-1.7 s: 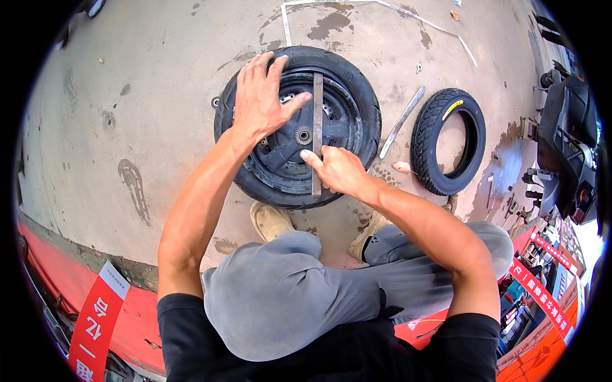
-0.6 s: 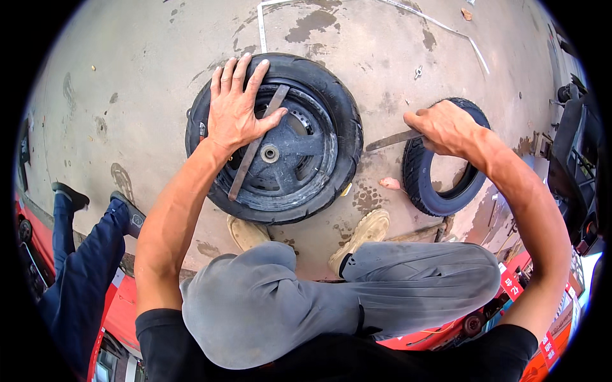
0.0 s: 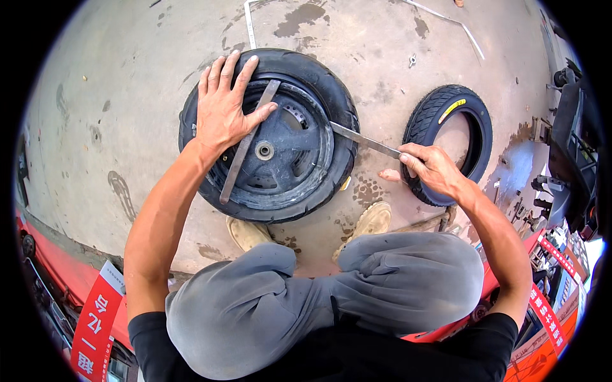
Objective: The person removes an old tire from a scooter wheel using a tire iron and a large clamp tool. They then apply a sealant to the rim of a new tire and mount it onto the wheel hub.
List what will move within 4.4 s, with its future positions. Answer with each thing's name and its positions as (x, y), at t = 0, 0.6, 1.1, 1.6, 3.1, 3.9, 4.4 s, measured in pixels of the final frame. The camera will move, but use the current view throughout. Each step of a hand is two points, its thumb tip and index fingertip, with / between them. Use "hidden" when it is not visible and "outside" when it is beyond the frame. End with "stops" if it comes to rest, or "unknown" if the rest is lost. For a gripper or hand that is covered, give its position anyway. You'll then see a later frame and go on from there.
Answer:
wheel rim with brake disc: (268, 148) (267, 148) (291, 129) (298, 129) (285, 140) (285, 144) (289, 130)
shiny silver tire iron: (368, 142) (352, 105) (321, 149) (351, 152) (326, 170) (324, 231) (324, 183)
left hand: (274, 107)/(256, 58) (274, 113)/(258, 61) (274, 119)/(263, 67) (275, 114)/(256, 57) (270, 121)/(257, 62) (269, 117)/(254, 59) (274, 119)/(262, 63)
right hand: (403, 158)/(400, 153) (388, 144)/(390, 127) (313, 185)/(313, 192) (350, 193)/(358, 192) (304, 193)/(301, 209) (325, 263)/(321, 252) (330, 224)/(322, 219)

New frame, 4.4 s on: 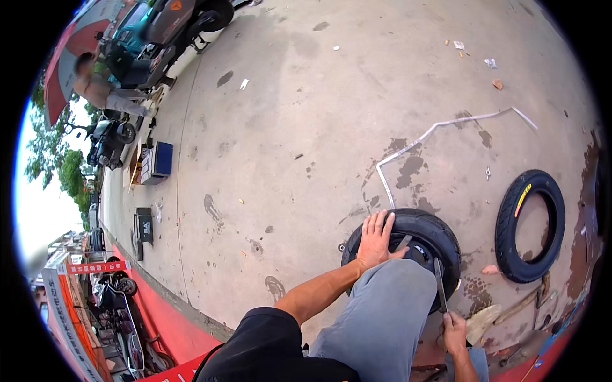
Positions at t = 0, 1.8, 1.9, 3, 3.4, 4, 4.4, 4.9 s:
worn black scooter tire: (406, 256) (402, 252) (401, 253) (405, 231) (402, 237) (408, 241) (411, 241) (405, 244)
wheel rim with brake disc: (416, 256) (397, 261) (395, 261) (409, 231) (407, 233) (402, 247) stops
shiny silver tire iron: (441, 286) (462, 242) (461, 243) (464, 249) (466, 270) (466, 265) (425, 273) (470, 293)
left hand: (406, 249)/(393, 213) (385, 223)/(375, 194) (384, 223)/(374, 195) (377, 221)/(359, 194) (378, 222)/(369, 186) (374, 219)/(369, 188) (373, 220)/(369, 189) (375, 217)/(363, 190)
right hand: (447, 315)/(441, 313) (488, 246)/(482, 244) (484, 248)/(479, 245) (474, 278)/(478, 273) (483, 291)/(484, 291) (484, 280)/(484, 289) (415, 290)/(411, 297) (467, 324)/(469, 321)

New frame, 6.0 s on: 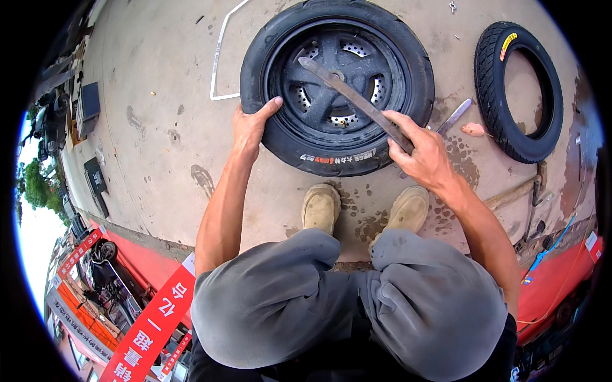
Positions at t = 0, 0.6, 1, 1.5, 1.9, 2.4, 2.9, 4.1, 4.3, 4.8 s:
worn black scooter tire: (337, 86) (320, 78) (336, 134) (317, 180) (258, 156) (243, 134) (244, 139) (378, 103) (379, 97) (365, 125)
wheel rim with brake disc: (335, 79) (327, 73) (350, 52) (371, 102) (316, 103) (311, 93) (311, 99) (440, 95) (442, 86) (420, 90)
dark steel tire iron: (356, 98) (477, 128) (470, 112) (448, 176) (383, 167) (386, 143) (368, 165) (474, 319) (516, 295) (499, 271)
left hand: (278, 101)/(264, 98) (256, 94)/(245, 72) (220, 127)/(261, 51) (218, 147)/(304, 85) (179, 115)/(215, 97) (193, 99)/(213, 89) (211, 127)/(231, 126) (438, 181)/(365, 148) (453, 172)/(379, 146) (447, 190)/(370, 162)
right hand: (393, 142)/(389, 112) (464, 171)/(477, 153) (515, 179)/(516, 142) (514, 203)/(500, 170) (472, 186)/(437, 152) (477, 159)/(442, 128) (434, 173)/(414, 152) (466, 339)/(440, 338) (516, 305)/(480, 335) (482, 302)/(458, 322)

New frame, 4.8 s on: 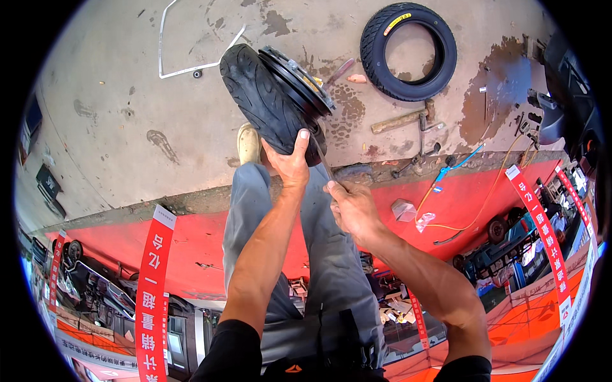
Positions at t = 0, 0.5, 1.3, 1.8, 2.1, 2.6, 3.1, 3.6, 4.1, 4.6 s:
worn black scooter tire: (268, 103) (292, 95) (283, 120) (276, 117) (275, 112) (277, 128) (284, 143) (355, 177) (349, 167) (349, 167)
wheel rim with brake disc: (297, 81) (337, 68) (319, 94) (314, 87) (315, 81) (303, 85) (273, 68) (246, 27) (246, 38) (246, 29)
dark steel tire iron: (323, 162) (326, 138) (286, 148) (271, 133) (272, 124) (315, 152) (347, 167) (372, 179) (310, 128) (275, 96)
left hand: (307, 130)/(272, 118) (314, 130)/(293, 131) (324, 88)/(306, 63) (326, 82)/(307, 55) (332, 74)/(309, 49) (325, 82)/(296, 58) (262, 102)/(252, 83) (247, 67)/(240, 49) (254, 77)/(247, 56) (215, 136)/(216, 118)
right hand: (331, 179)/(324, 190) (327, 160)/(316, 173) (286, 177)/(287, 176) (267, 162)/(276, 162) (261, 154)/(270, 158) (296, 166)/(293, 161) (301, 170)/(296, 156) (351, 188)/(345, 187) (302, 151)/(299, 151) (278, 157)/(286, 150)

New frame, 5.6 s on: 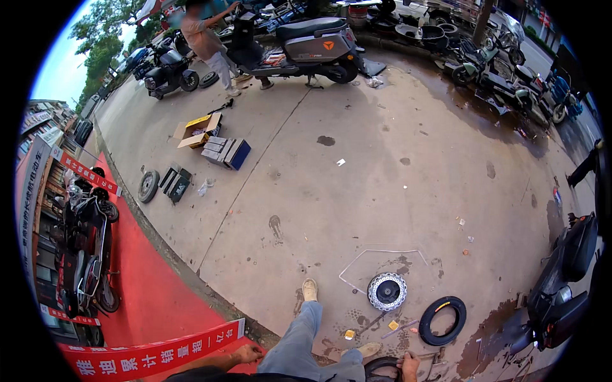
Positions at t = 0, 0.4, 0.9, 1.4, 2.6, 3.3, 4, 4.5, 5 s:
scooter handlebar with gray headlight cowl: (246, 17) (246, 17) (246, 17) (246, 17) (246, 17) (246, 17) (257, 9) (259, 9) (264, 9)
left hand: (262, 354)/(258, 353) (226, 292)/(227, 293) (217, 215)/(218, 218) (213, 130)/(213, 133) (211, 58)/(212, 60) (238, 27)/(240, 25) stops
right hand: (405, 351)/(403, 350) (381, 276)/(383, 277) (306, 126)/(308, 131) (286, 70)/(289, 73) (243, 53)/(245, 57) (238, 54)/(240, 57) (277, 19)/(282, 17) (275, 22)/(280, 20) (268, 29)/(274, 27)

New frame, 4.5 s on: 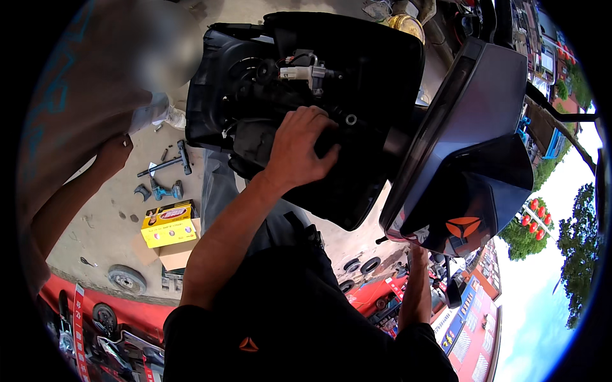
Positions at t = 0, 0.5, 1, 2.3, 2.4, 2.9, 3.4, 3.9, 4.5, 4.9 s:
scooter handlebar with gray headlight cowl: (461, 153) (459, 163) (460, 166) (461, 167) (460, 165) (461, 168) (449, 151) (439, 167) (433, 194) (414, 253)
left hand: (332, 147)/(332, 125) (329, 144)/(330, 125) (334, 145)/(335, 125) (285, 121)/(287, 110) (257, 128)/(257, 123) (233, 141)/(233, 139) (308, 166)/(314, 164) (267, 226)/(262, 214) (326, 279)/(332, 266) (298, 269)/(304, 260)
right hand: (422, 220)/(431, 213) (403, 247)/(412, 240) (403, 249)/(411, 242) (403, 256)/(405, 252) (404, 253)/(406, 250) (408, 247)/(408, 245) (410, 226)/(408, 224) (416, 210)/(409, 198) (406, 244)/(386, 245) (391, 288)/(376, 276)

